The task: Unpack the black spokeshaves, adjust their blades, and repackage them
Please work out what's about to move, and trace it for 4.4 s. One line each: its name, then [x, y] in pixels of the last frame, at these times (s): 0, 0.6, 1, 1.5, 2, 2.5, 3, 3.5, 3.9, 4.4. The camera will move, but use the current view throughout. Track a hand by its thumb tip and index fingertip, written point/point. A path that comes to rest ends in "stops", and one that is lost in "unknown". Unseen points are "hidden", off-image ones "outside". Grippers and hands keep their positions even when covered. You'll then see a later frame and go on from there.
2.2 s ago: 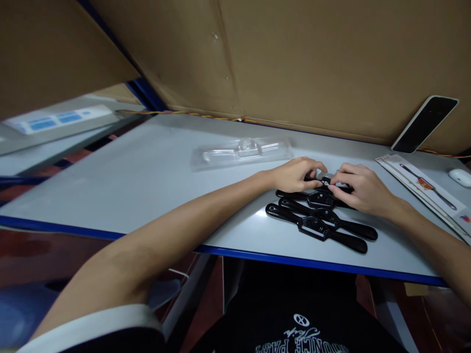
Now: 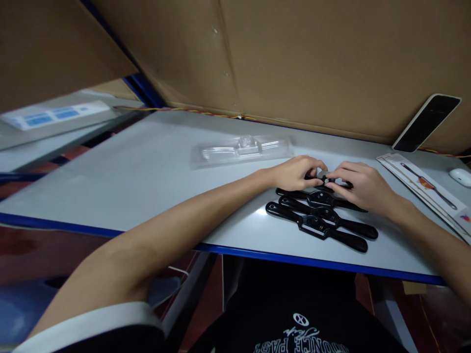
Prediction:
left hand: [321, 183]/[325, 177] [322, 183]/[325, 176] [322, 183]/[325, 177] [321, 181]/[316, 181] [321, 181]/[323, 178] [322, 180]/[320, 180] [322, 186]/[324, 180] [322, 187]/[320, 181] [323, 187]/[318, 182] [323, 186]/[315, 181]

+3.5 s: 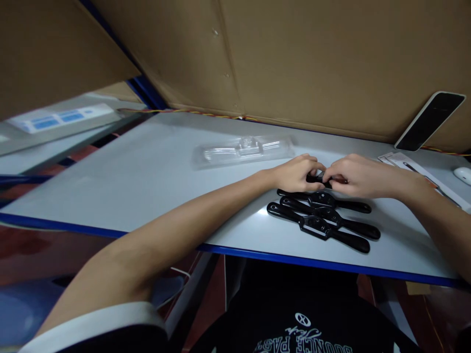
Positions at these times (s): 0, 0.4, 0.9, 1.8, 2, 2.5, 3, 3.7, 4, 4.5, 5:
left hand: [324, 187]/[321, 181] [324, 187]/[319, 182] [324, 186]/[316, 181] [324, 183]/[313, 181] [323, 183]/[321, 179] [323, 183]/[312, 181] [324, 183]/[320, 181] [324, 183]/[321, 179] [325, 185]/[318, 179] [323, 187]/[319, 178] [318, 167]/[317, 172]
right hand: [335, 184]/[339, 194] [338, 179]/[333, 185] [332, 175]/[325, 182] [332, 177]/[330, 185] [329, 175]/[330, 182] [328, 179]/[325, 185] [329, 178]/[329, 181] [332, 180]/[321, 172] [331, 182]/[320, 173] [329, 189]/[324, 174] [330, 183]/[323, 170]

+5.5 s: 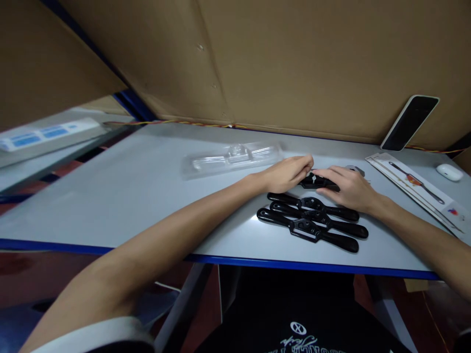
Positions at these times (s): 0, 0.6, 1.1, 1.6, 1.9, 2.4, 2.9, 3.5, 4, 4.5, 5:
right hand: [318, 188]/[311, 173] [319, 188]/[314, 177] [318, 188]/[312, 177] [318, 188]/[311, 178] [318, 188]/[308, 174] [321, 181]/[317, 178] [318, 182]/[311, 175] [312, 174]/[313, 178] [315, 182]/[315, 178] [315, 176]/[319, 179] [311, 178]/[316, 182]

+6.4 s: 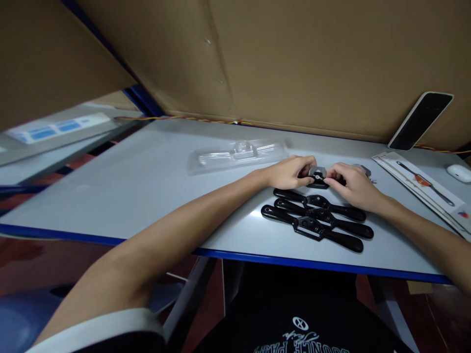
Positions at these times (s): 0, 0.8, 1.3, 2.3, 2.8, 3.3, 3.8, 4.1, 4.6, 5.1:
black spokeshave: [318, 178] [319, 178] [324, 179] [340, 159] [351, 148] [342, 158] [315, 182] [303, 187] [298, 174] [290, 175]
clear plastic blister shell: [238, 154] [238, 154] [238, 154] [240, 120] [267, 128] [276, 171] [286, 187] [290, 190] [290, 179] [288, 178]
left hand: [311, 181]/[309, 175] [317, 174]/[317, 174] [262, 133]/[256, 127] [256, 129]/[252, 120] [271, 103]/[295, 130] [301, 153]/[310, 176] [309, 163]/[315, 186] [312, 170]/[310, 188] [303, 159]/[312, 170] [292, 172]/[303, 169]
right hand: [325, 179]/[329, 182] [328, 182]/[318, 166] [333, 182]/[325, 165] [341, 167]/[339, 156] [348, 166]/[352, 145] [340, 177]/[343, 151] [339, 177]/[320, 176] [327, 186]/[304, 180] [364, 156]/[359, 152] [379, 168]/[389, 161]

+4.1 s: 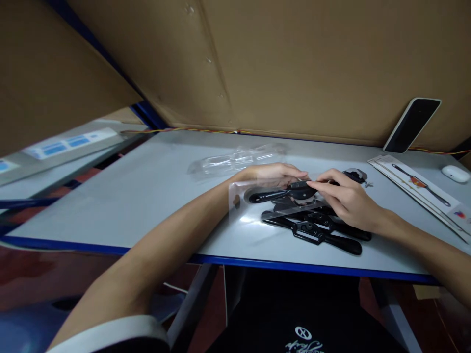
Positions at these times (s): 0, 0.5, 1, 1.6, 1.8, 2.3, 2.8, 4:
black spokeshave: [301, 192] [296, 179] [289, 181] [286, 181] [286, 182] [286, 181] [286, 181] [288, 155]
clear plastic blister shell: [288, 195] [288, 185] [287, 184] [283, 184] [283, 185] [282, 184] [282, 184] [290, 160]
printed backing card: [417, 182] [417, 182] [417, 181] [413, 163] [406, 176] [395, 181] [395, 173] [386, 179]
left hand: [309, 175]/[308, 193] [301, 165]/[309, 175] [290, 178]/[302, 175] [294, 178]/[297, 177] [295, 178]/[297, 177] [295, 177]/[297, 176] [294, 178]/[296, 177] [289, 149]/[289, 148]
right hand: [324, 190]/[301, 186] [359, 160]/[354, 157] [376, 170]/[385, 163] [382, 142]/[374, 135] [356, 158]/[347, 142] [358, 162]/[346, 161] [362, 164]/[341, 141] [345, 182]/[356, 135]

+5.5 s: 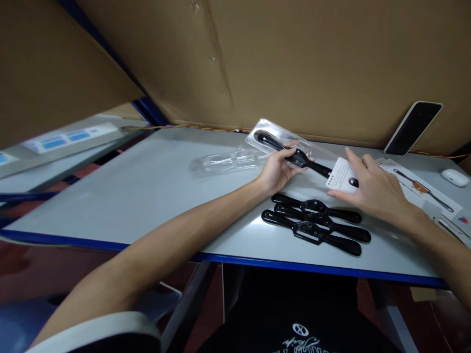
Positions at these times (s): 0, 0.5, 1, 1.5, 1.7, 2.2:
black spokeshave: [297, 158] [265, 133] [305, 159] hidden hidden hidden
clear plastic blister shell: [294, 157] [265, 132] [303, 156] [305, 158] [306, 157] [284, 133]
printed backing card: [390, 186] [345, 162] [327, 164] [306, 155] [307, 153] [285, 130]
left hand: [296, 150]/[300, 143] [264, 124]/[262, 121] [310, 150]/[312, 148] [292, 133]/[303, 140] [306, 144]/[311, 149] [294, 120]/[288, 124]
right hand: [328, 189]/[344, 147] [345, 180]/[354, 144] [328, 187]/[345, 141] [331, 199]/[326, 162] [331, 195]/[326, 162] [344, 180]/[336, 161]

